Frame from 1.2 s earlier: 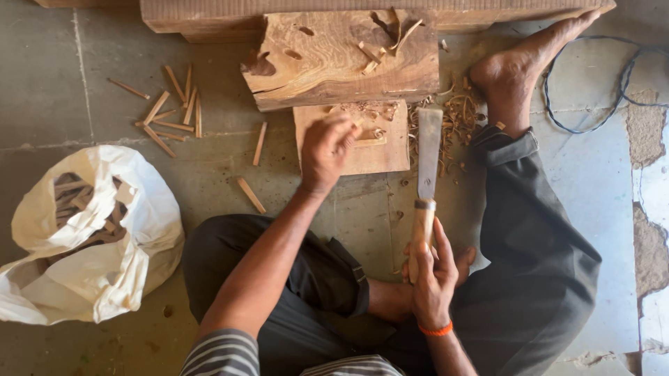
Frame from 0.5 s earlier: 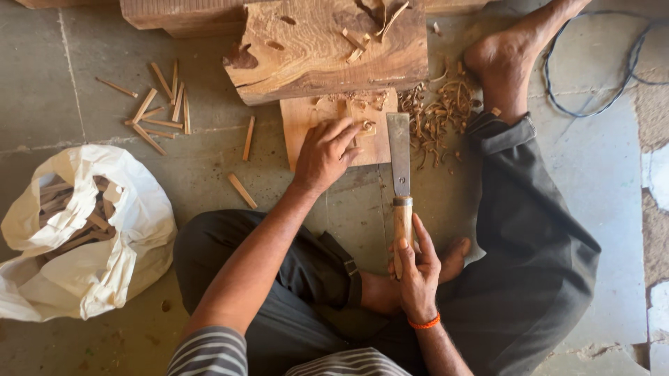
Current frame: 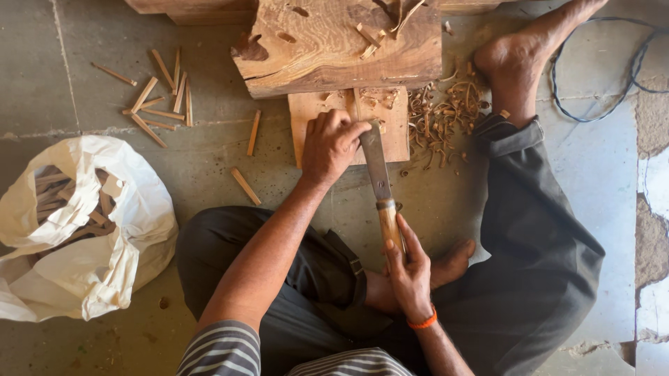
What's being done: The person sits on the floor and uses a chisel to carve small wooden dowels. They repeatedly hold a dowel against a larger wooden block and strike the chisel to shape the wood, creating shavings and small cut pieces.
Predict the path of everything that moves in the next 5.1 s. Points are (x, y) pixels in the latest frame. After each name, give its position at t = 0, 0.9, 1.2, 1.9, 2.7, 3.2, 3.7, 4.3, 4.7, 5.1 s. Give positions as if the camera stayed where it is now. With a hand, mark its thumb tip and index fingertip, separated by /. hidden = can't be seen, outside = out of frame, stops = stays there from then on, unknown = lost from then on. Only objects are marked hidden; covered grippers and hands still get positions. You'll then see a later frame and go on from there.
wide chisel with wooden handle: (384, 198) (411, 179) (403, 198) (389, 198) (383, 190) (410, 176) (413, 193) (385, 200) (379, 188) (373, 162)
right hand: (387, 243)/(398, 217) (412, 226)/(410, 200) (408, 244)/(415, 218) (394, 243)/(403, 218) (389, 224)/(396, 197) (409, 220)/(413, 196) (414, 239)/(421, 216) (388, 241)/(398, 217) (381, 214)/(391, 187) (376, 219)/(389, 191)

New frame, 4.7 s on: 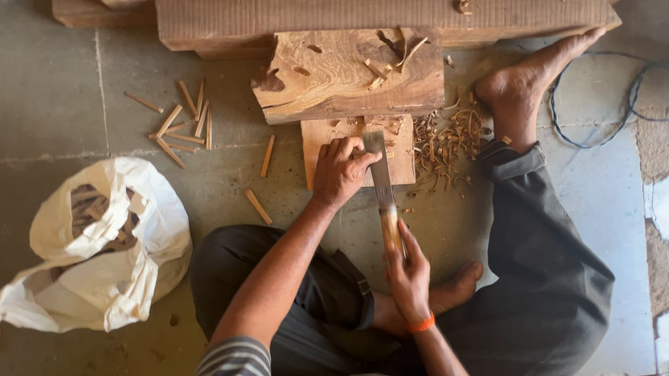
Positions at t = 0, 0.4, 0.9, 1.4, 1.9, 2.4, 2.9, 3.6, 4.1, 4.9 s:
wide chisel with wooden handle: (386, 203) (380, 177) (380, 183) (403, 222) (395, 227) (391, 229) (390, 232) (391, 227) (408, 223) (383, 171)
small wooden dowel: (363, 129) (357, 129) (350, 129) (342, 129) (255, 151) (254, 154) (250, 152) (341, 160) (360, 121) hidden
left hand: (366, 150)/(376, 145) (363, 153)/(375, 144) (367, 153)/(369, 139) (316, 126)/(318, 112) (223, 146)/(227, 137) (230, 146)/(222, 124) (235, 150)/(208, 118) (342, 134)/(337, 132) (362, 158)/(361, 136) (365, 149)/(372, 140)
right hand: (388, 228)/(398, 202) (383, 233)/(396, 205) (383, 221)/(392, 199) (406, 267)/(414, 242) (396, 268)/(404, 243) (392, 272)/(401, 247) (392, 273)/(399, 248) (395, 270)/(404, 244) (409, 271)/(418, 244) (387, 225)/(395, 199)

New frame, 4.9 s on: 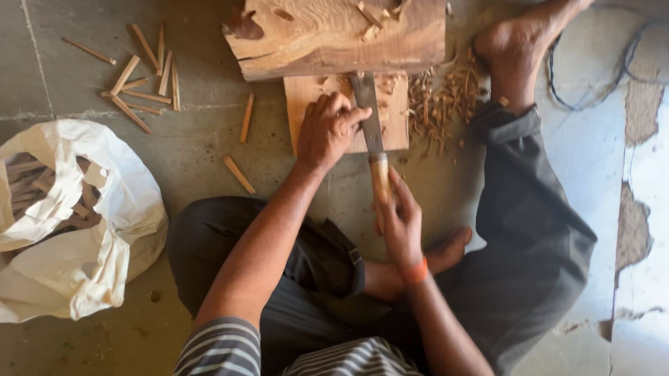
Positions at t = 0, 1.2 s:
wide chisel with wooden handle: (376, 151) (391, 211)
left hand: (357, 128)/(365, 118) (335, 113)/(331, 101)
right hand: (380, 208)/(389, 181) (398, 254)/(403, 228)

